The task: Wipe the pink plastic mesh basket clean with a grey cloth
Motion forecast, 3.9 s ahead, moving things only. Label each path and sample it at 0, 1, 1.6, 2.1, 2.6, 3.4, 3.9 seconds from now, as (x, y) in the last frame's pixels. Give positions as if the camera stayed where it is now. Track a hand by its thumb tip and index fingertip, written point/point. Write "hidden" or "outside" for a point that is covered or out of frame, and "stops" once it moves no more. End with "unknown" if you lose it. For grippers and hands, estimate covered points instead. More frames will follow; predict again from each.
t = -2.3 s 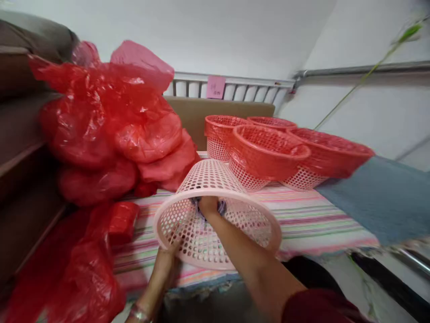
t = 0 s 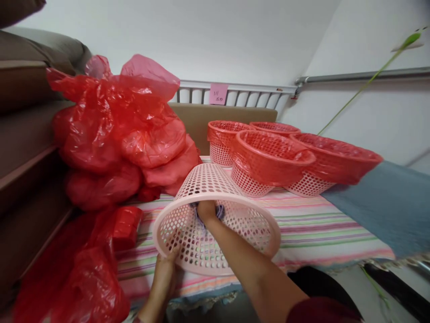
grey cloth: (210, 212) (201, 227) (198, 230) (210, 256) (211, 209) (202, 243) hidden
left hand: (182, 241)/(176, 229) (176, 238)/(171, 227) (175, 239)/(172, 229) (175, 237)/(173, 226) (179, 244)/(173, 228) (173, 237)/(168, 224) (177, 241)/(171, 228)
right hand: (199, 200)/(199, 190) (200, 218)/(197, 211) (197, 226)/(191, 217) (210, 256)/(200, 246) (200, 194)/(197, 186) (201, 239)/(194, 231) unknown

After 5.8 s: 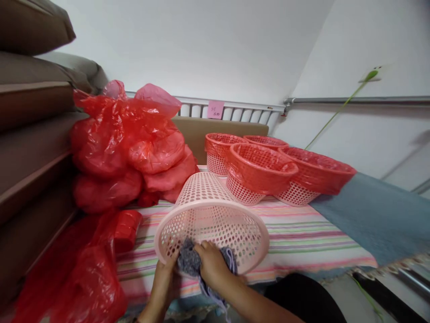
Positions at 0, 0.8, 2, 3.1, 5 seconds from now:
grey cloth: (203, 263) (203, 216) (204, 216) hidden (196, 258)
left hand: (177, 245)/(172, 232) (173, 245)/(166, 230) (171, 244)/(167, 233) (186, 256)/(180, 242) (182, 254)/(177, 239)
right hand: (204, 262)/(193, 254) (197, 198)/(193, 193) (192, 200)/(192, 192) unknown

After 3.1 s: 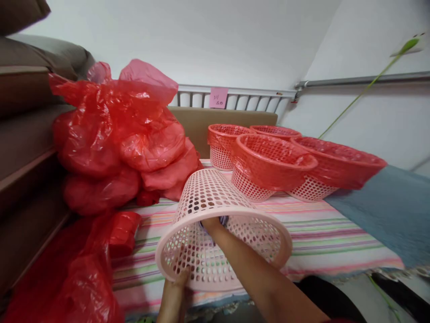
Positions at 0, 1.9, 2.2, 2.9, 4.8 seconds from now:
pink plastic mesh basket: (220, 231) (212, 224) (212, 228) (217, 228) (225, 229)
grey cloth: hidden (200, 261) (202, 267) (209, 220) (218, 228)
left hand: (189, 261)/(183, 244) (185, 258)/(180, 240) (172, 248)/(168, 233) (176, 256)/(173, 237) (183, 256)/(176, 237)

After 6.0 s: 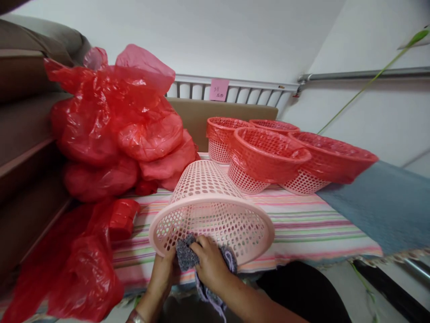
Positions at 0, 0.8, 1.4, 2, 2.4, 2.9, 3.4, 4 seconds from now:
grey cloth: (202, 259) (202, 260) (201, 254) (199, 236) (207, 207) (201, 260) (208, 212) (192, 256)
right hand: (201, 267)/(189, 252) (201, 266)/(189, 251) (198, 254)/(187, 240) (196, 228)/(188, 220) (192, 191)/(189, 188) (197, 263)/(187, 253) (193, 191)/(192, 185) (188, 257)/(178, 242)

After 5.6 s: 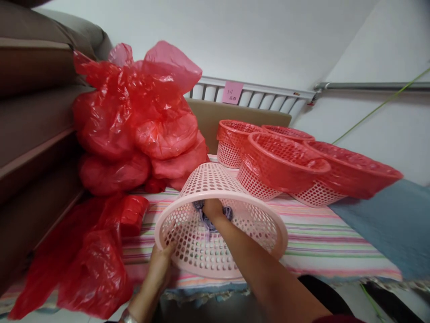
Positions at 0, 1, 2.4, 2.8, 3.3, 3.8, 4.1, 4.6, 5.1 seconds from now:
grey cloth: (213, 214) (215, 215) hidden (204, 225) (204, 227) (210, 212) (202, 232) (207, 242) (215, 209)
left hand: (179, 235)/(174, 220) (182, 238)/(178, 226) (185, 242)/(178, 227) (179, 236)/(173, 222) (181, 240)/(175, 224) (181, 241)/(175, 224) (181, 241)/(175, 224) (180, 236)/(176, 220) (188, 240)/(181, 224)

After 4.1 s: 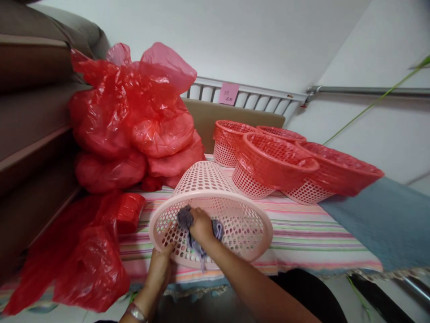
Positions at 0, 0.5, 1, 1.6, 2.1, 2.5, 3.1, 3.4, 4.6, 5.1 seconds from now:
pink plastic mesh basket: (210, 215) (215, 216) (219, 214) (215, 215) (217, 217) (218, 215) (210, 215) (219, 222) (220, 218) (218, 219)
grey cloth: (198, 229) (202, 239) (210, 207) (202, 242) (204, 244) (209, 209) (198, 250) (205, 259) (212, 214) (203, 260)
left hand: (177, 237)/(171, 222) (176, 232)/(172, 217) (183, 237)/(177, 222) (184, 238)/(179, 220) (176, 231)/(173, 218) (177, 234)/(172, 219) (176, 234)/(170, 219) (183, 241)/(180, 226) (179, 236)/(174, 223) (181, 236)/(177, 222)
right hand: (194, 224)/(189, 215) (199, 232)/(191, 221) (201, 187)/(200, 180) (200, 237)/(193, 229) (200, 233)/(192, 227) (199, 187)/(198, 182) (194, 245)/(186, 238) (200, 257)/(191, 247) (201, 192)/(198, 186) (200, 259)/(190, 252)

